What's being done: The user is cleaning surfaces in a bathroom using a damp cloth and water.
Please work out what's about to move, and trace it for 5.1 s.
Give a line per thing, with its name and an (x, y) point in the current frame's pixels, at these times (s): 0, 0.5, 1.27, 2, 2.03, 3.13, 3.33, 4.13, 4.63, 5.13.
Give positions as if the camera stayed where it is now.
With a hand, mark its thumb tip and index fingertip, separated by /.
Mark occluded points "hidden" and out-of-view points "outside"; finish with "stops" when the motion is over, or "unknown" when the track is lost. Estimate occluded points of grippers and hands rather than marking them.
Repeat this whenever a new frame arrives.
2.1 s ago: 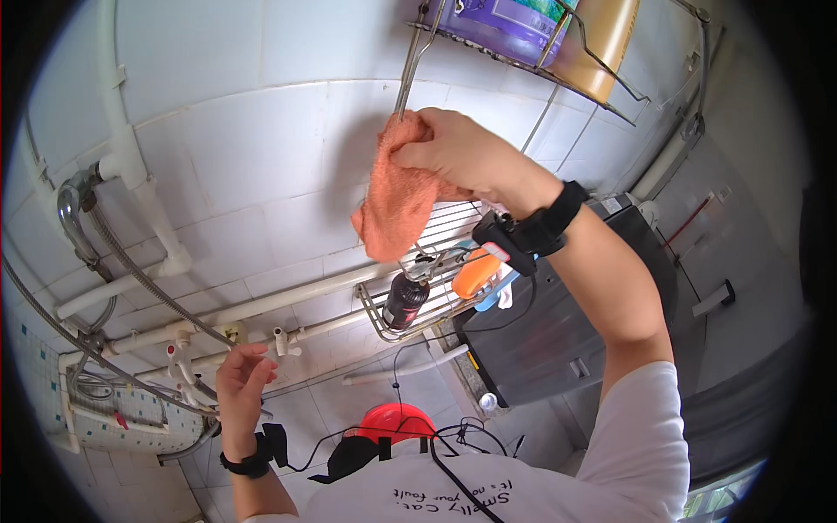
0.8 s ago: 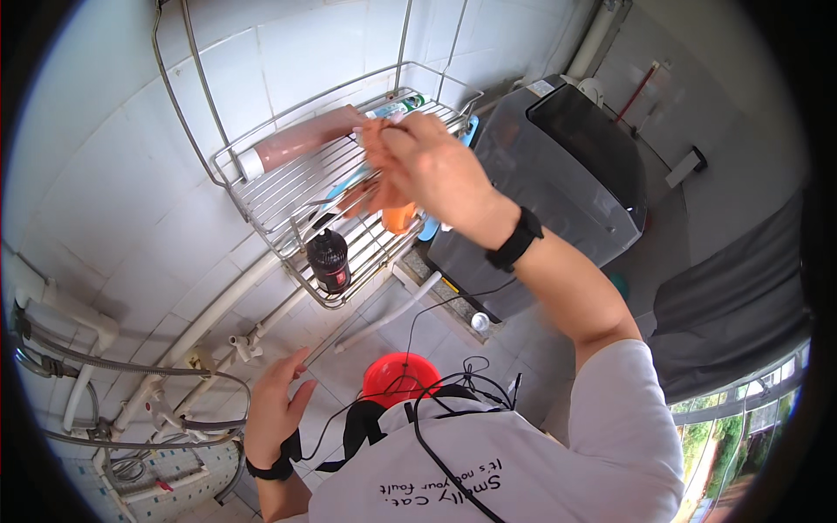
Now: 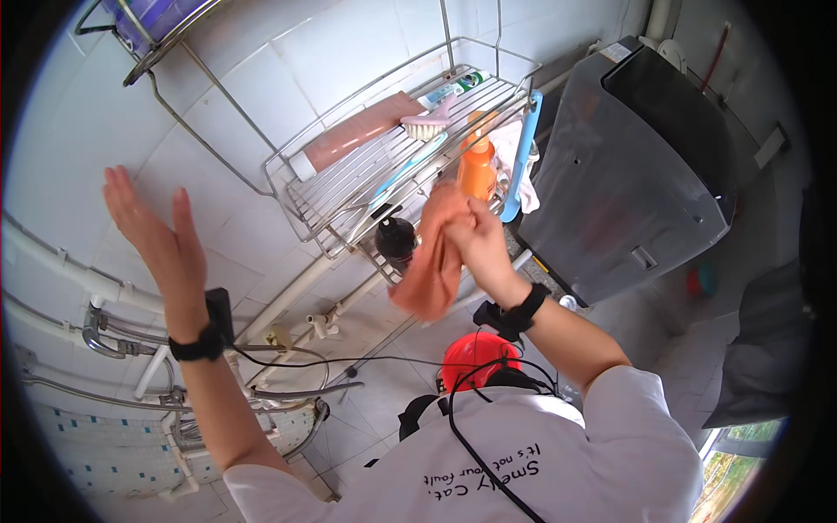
orange cleaning cloth: (432, 255) (354, 230) (364, 246) (446, 181) (440, 168) (421, 199) (378, 252) (629, 279) (585, 394) (565, 457)
left hand: (184, 183)/(127, 160) (150, 145)/(91, 159) (65, 240)/(60, 200) (289, 196)/(223, 176) (290, 194)/(225, 174) (277, 194)/(220, 168) unknown
right hand: (447, 222)/(443, 206) (368, 187)/(342, 193) (385, 180)/(356, 189) (470, 148)/(452, 137) (467, 142)/(448, 133) (427, 172)/(406, 162) (388, 213)/(363, 208) (660, 269)/(640, 251) (608, 387)/(593, 380) (589, 451)/(580, 447)

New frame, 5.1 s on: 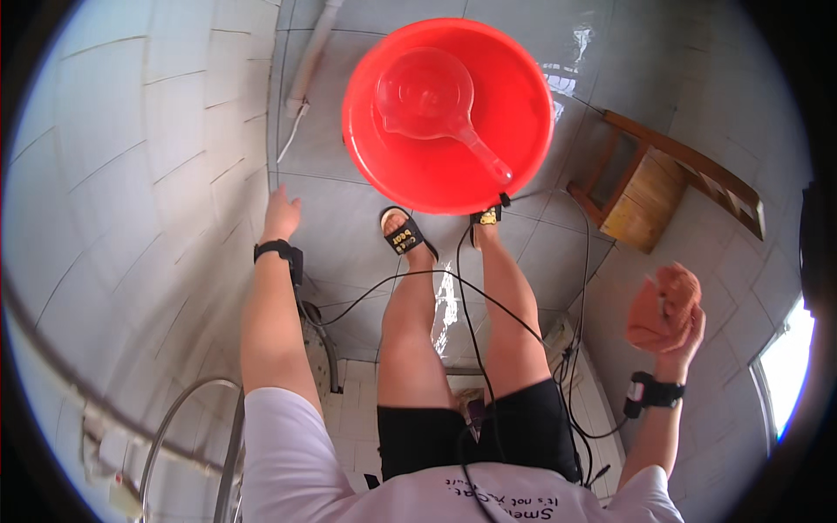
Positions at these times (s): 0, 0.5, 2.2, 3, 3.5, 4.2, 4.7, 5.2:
orange cleaning cloth: (662, 309) (689, 281) (773, 397) outside (444, 451) (376, 301) (312, 271) (301, 280)
grey corrugated hose: (235, 438) (235, 438) (235, 438) (235, 438) (235, 438) (305, 435) (337, 511) (333, 520)
white plastic tap handle: hidden hidden hidden (166, 502) (151, 479) hidden hidden hidden
left hand: (299, 193)/(284, 179) (316, 162)/(304, 158) unknown
right hand: (697, 302)/(683, 291) (720, 270)/(705, 266) unknown

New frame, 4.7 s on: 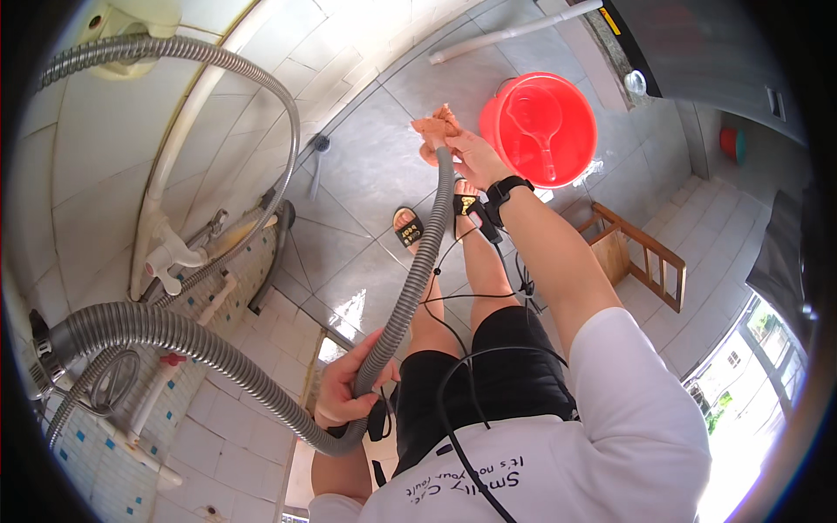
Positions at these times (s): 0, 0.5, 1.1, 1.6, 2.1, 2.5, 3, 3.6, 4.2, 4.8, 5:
orange cleaning cloth: (437, 133) (423, 134) (417, 160) (421, 152) (417, 159) (417, 157) (451, 142) (440, 150) (426, 137) (430, 124) (436, 119)
grey corrugated hose: (333, 442) (329, 454) (334, 460) (333, 454) (333, 448) (333, 440) (309, 341) (229, 219) stops
left hand: (373, 394)/(379, 319) (374, 411)/(387, 343) (382, 414)/(393, 351) (384, 408)/(391, 339) (383, 403)/(390, 328) (381, 397)/(382, 318) (364, 270)/(365, 223) (409, 128)/(432, 121) (392, 98)/(429, 100) (391, 85)/(420, 90) (403, 82)/(414, 97)
right hand: (444, 136)/(436, 131) (430, 139)/(424, 138) (429, 155)/(424, 163) (427, 167)/(422, 166) (422, 170)/(420, 171) (421, 166)/(416, 165) (449, 155)/(450, 152) (446, 123)/(439, 109) (420, 113)/(418, 116) (425, 89)/(422, 103) (431, 71)/(429, 87)

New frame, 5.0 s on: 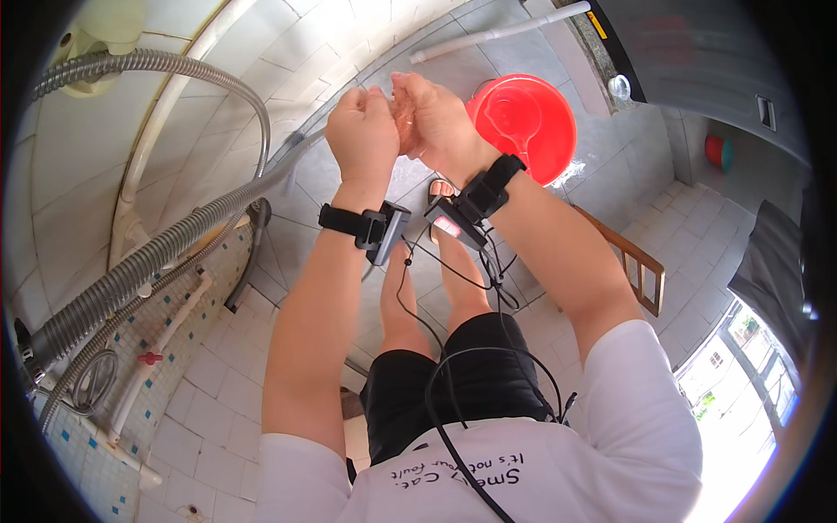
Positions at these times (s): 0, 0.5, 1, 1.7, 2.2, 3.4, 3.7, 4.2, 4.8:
orange cleaning cloth: (403, 123) (404, 126) (443, 166) (429, 156) (402, 140) (399, 137) (407, 152) (402, 161) (399, 158)
grey corrugated hose: (194, 226) (194, 226) (194, 226) (263, 301) (244, 382) (234, 403) (237, 400) (242, 398) (241, 392)
left hand: (371, 85)/(382, 100) (381, 92)/(373, 109) (327, 174)/(310, 170) (323, 254)/(327, 256) (325, 353)/(333, 351) (326, 394)/(334, 391) (331, 391)/(337, 386) (335, 387)/(342, 381) unknown
right hand: (399, 74)/(396, 90) (393, 84)/(389, 102) (449, 163)/(455, 162) (436, 151)/(430, 159) (411, 153)/(407, 154) (403, 148)/(402, 144) (402, 157)/(400, 151) (410, 162)/(404, 162) (407, 162)/(403, 162)

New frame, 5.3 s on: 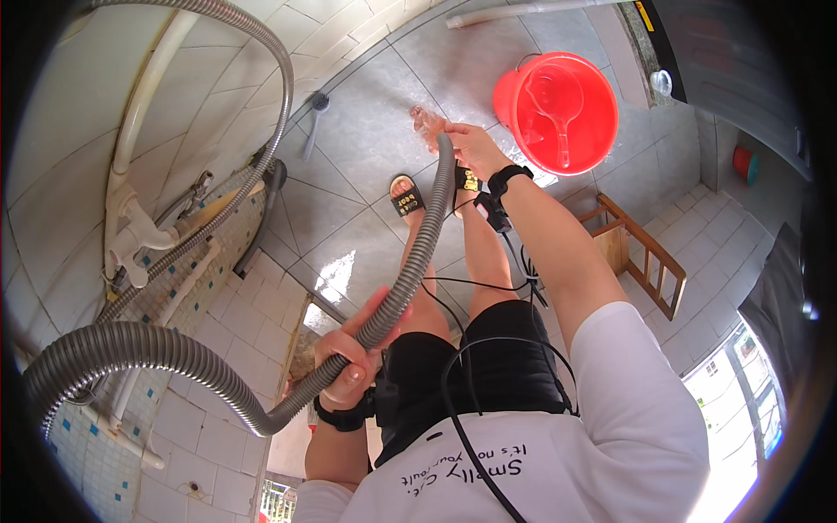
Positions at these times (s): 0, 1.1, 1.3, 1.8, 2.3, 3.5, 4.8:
orange cleaning cloth: (428, 126) (510, 116) (519, 108) (462, 112) (450, 89) hidden (740, 360)
grey corrugated hose: (267, 425) (203, 216) stops
left hand: (359, 367)/(362, 361) (490, 108)/(506, 92) (503, 93)/(520, 77) (429, 54)/(461, 68) (375, 17)/(434, 35) (485, 72)/(473, 89) unknown
right hand: (440, 131)/(433, 130) (545, 72)/(510, 71) (542, 61)/(487, 61) (458, 88)/(453, 80) (444, 86)/(436, 52) (466, 58)/(466, 78) (765, 359)/(760, 356)

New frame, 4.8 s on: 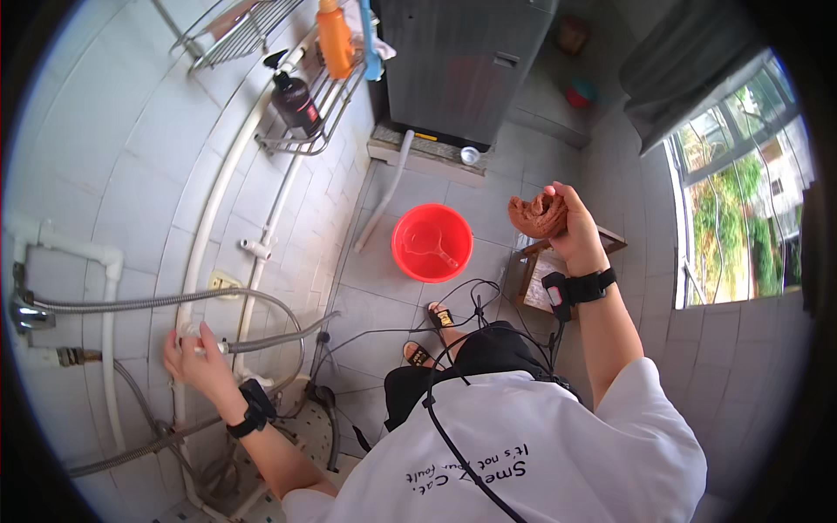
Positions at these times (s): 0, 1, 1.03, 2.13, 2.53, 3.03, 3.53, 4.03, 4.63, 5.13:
orange cleaning cloth: (538, 214) (505, 163) (507, 163) (411, 200) (420, 147) (382, 59) (365, 61) (279, 27) (239, 88) (277, 38)
left hand: (199, 324)/(196, 339) (505, 179)/(490, 169) (502, 172)/(488, 164) (412, 219)/(393, 199) (423, 169)/(411, 148) (363, 82)/(355, 85) (325, 101)/(304, 98) (334, 257)/(324, 257) (365, 249)/(349, 249) (365, 262)/(348, 262)
right hand: (556, 181)/(550, 188) (525, 160)/(501, 142) (524, 162)/(498, 139) (419, 175)/(410, 176) (425, 124)/(418, 124) (405, 35)/(405, 37) (366, 56)/(345, 70) outside/(272, 11) (219, 76)/(212, 84) (274, 15)/(257, 29)

